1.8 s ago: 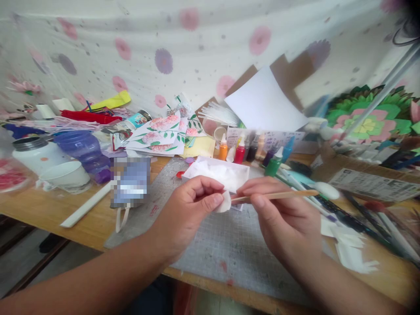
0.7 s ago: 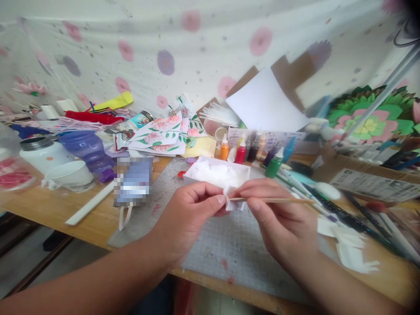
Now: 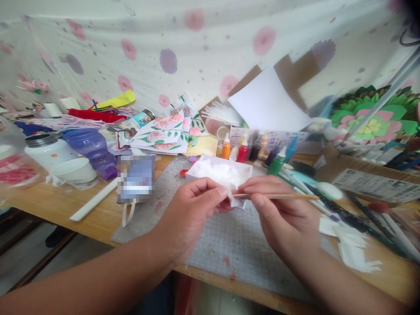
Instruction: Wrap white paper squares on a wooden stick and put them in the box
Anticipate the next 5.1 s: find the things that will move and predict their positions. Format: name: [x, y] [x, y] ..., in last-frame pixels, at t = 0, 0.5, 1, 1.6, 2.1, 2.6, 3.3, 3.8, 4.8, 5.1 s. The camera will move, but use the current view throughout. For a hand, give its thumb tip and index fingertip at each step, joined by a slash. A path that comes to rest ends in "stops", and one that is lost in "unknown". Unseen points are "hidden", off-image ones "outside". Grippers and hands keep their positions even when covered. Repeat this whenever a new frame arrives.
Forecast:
thin wooden stick: [276, 196] [275, 198] [274, 199] [273, 196] [281, 185] [284, 174] [282, 186] [277, 188] [275, 191] [272, 197]
white paper square: [232, 195] [232, 193] [232, 193] [231, 192] [231, 185] [238, 177] [236, 187] [235, 188] [233, 187] [231, 188]
left hand: [231, 187]/[229, 198] [236, 193]/[231, 197] [237, 192]/[230, 197] [235, 194]/[230, 200] [226, 190]/[221, 193] [211, 169]/[210, 165] [233, 181]/[236, 193] [232, 185]/[234, 195] [232, 190]/[236, 199] [231, 189]/[232, 199]
right hand: [252, 198]/[247, 196] [250, 197]/[242, 194] [249, 200]/[241, 196] [249, 196]/[241, 196] [259, 185]/[254, 185] [267, 174]/[262, 176] [260, 187]/[256, 186] [256, 189]/[251, 186] [251, 191]/[243, 191] [247, 194]/[240, 193]

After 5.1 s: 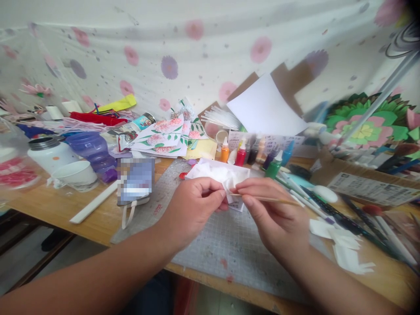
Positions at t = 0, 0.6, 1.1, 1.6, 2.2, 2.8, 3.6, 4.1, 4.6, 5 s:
thin wooden stick: [266, 199] [268, 199] [275, 178] [273, 186] [273, 187] [273, 188] [273, 187] [275, 187] [271, 190] [268, 187]
white paper square: [228, 191] [230, 187] [235, 182] [235, 193] [235, 193] [235, 194] [235, 195] [235, 196] [234, 198] [230, 193]
left hand: [228, 192]/[229, 202] [230, 194]/[229, 200] [205, 177]/[207, 175] [230, 193]/[230, 197] [235, 197]/[229, 195] [234, 193]/[230, 192] [232, 190]/[229, 193] [233, 191]/[229, 193] [240, 193]/[229, 193] [232, 193]/[230, 196]
right hand: [243, 197]/[236, 196] [244, 198]/[238, 195] [258, 178]/[252, 178] [257, 188]/[253, 191] [257, 191]/[253, 192] [256, 190]/[253, 192] [258, 188]/[254, 192] [258, 189]/[256, 194] [252, 193]/[248, 190] [252, 190]/[248, 192]

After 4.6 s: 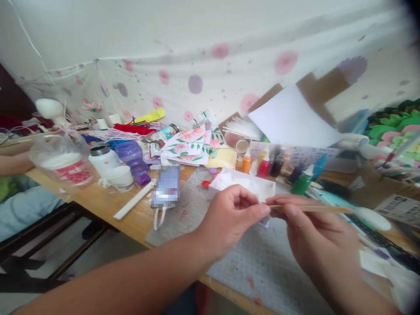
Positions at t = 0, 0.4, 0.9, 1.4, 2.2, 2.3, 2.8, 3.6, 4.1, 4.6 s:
thin wooden stick: [308, 208] [305, 205] [309, 200] [282, 203] [312, 213] [314, 217] [313, 220] [314, 221] stops
white paper square: [266, 213] [261, 206] [257, 203] [242, 200] [250, 213] [251, 215] [256, 219] [251, 212] [254, 216] [252, 216]
white paper square: hidden hidden [267, 206] [262, 232] stops
left hand: [272, 208]/[259, 206] [262, 207]/[261, 210] [255, 204]/[254, 209] [241, 201]/[236, 201] [257, 207]/[258, 212] [258, 210]/[258, 217] [263, 218]/[262, 223] [253, 211]/[259, 212] [255, 215]/[264, 222] [253, 217]/[261, 222]
right hand: [285, 209]/[282, 206] [286, 206]/[282, 208] [291, 199]/[287, 201] [267, 206]/[264, 213] [290, 214]/[291, 212] [290, 217]/[291, 212] [284, 220]/[284, 216] [288, 221]/[284, 217] [286, 225]/[284, 219] [283, 224]/[276, 220]

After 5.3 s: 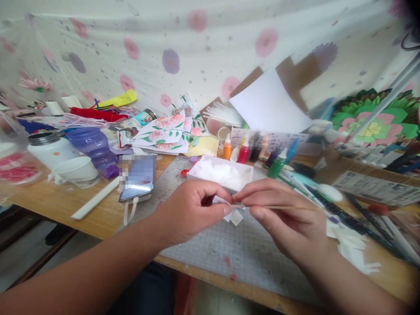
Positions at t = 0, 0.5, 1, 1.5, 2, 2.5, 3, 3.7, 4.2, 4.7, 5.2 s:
thin wooden stick: [278, 207] [280, 209] [276, 207] [276, 198] [269, 194] [263, 171] [268, 171] [277, 187] [286, 191] stops
white paper square: [225, 207] [225, 205] [223, 203] [232, 190] [233, 184] [206, 171] hidden hidden hidden hidden hidden
white paper square: [236, 217] [236, 217] [236, 217] [236, 217] [236, 217] [236, 217] [239, 221] [233, 201] [235, 206] [235, 206] [238, 196]
left hand: [230, 207]/[232, 212] [229, 204]/[226, 210] [227, 203]/[225, 209] [214, 176]/[209, 183] [229, 190]/[225, 201] [210, 175]/[211, 170] [228, 223]/[235, 225] [233, 199]/[230, 203] [236, 198]/[232, 204] [236, 199]/[232, 205] [227, 186]/[219, 189]
right hand: [249, 209]/[241, 208] [251, 210]/[242, 210] [247, 209]/[238, 210] [249, 199]/[243, 204] [247, 194]/[241, 198] [251, 170]/[250, 177] [256, 170]/[254, 174] [262, 192]/[261, 194] [268, 198]/[265, 194] [265, 196]/[265, 197] [259, 194]/[259, 197]

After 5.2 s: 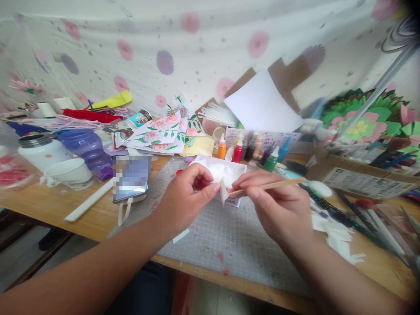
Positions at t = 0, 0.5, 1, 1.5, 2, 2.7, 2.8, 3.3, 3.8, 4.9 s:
thin wooden stick: [267, 186] [261, 175] [261, 171] [261, 182] [268, 193] [268, 194] [268, 194] [267, 194] [266, 189] [263, 177]
white paper square: [223, 192] [218, 181] [219, 185] [222, 187] [216, 193] [216, 194] [216, 194] [216, 193] [222, 184] [226, 182]
left hand: [218, 184]/[211, 187] [212, 184]/[211, 193] [211, 187]/[209, 193] [226, 189]/[223, 193] [225, 194]/[222, 199] [224, 195]/[222, 200] [224, 194]/[222, 200] [223, 193]/[221, 200] [209, 175]/[202, 176] [219, 174]/[221, 166]
right hand: [247, 191]/[245, 193] [246, 178]/[243, 182] [247, 175]/[242, 175] [243, 186]/[242, 189] [249, 199]/[245, 193] [246, 200]/[242, 196] [246, 200]/[241, 196] [242, 198]/[234, 199] [242, 192]/[235, 195] [248, 181]/[246, 186]

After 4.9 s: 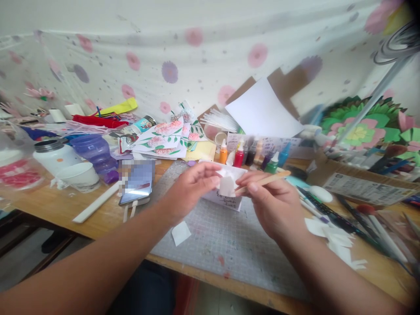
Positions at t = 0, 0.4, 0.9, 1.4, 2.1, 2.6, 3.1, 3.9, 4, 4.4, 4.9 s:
thin wooden stick: [262, 182] [273, 190] [271, 195] [270, 196] [271, 197] [270, 198] [268, 199] [263, 192] [263, 192] [257, 190] [256, 182]
white paper square: [227, 186] [222, 195] [223, 197] [222, 197] [222, 197] [222, 197] [221, 196] [225, 187] [225, 186] [228, 187] [226, 183]
left hand: [220, 179]/[223, 170] [233, 193]/[228, 200] [231, 193]/[229, 204] [230, 194]/[229, 204] [231, 194]/[229, 204] [231, 195]/[229, 205] [230, 193]/[226, 202] [208, 172]/[201, 183] [219, 184]/[212, 195] [227, 191]/[226, 201] [226, 185]/[224, 197]
right hand: [247, 186]/[246, 190] [256, 194]/[253, 192] [251, 200]/[249, 194] [248, 200]/[244, 196] [248, 201]/[244, 197] [249, 202]/[246, 197] [244, 202]/[236, 202] [242, 194]/[234, 197] [241, 193]/[234, 196] [240, 191]/[233, 194] [240, 184]/[235, 186]

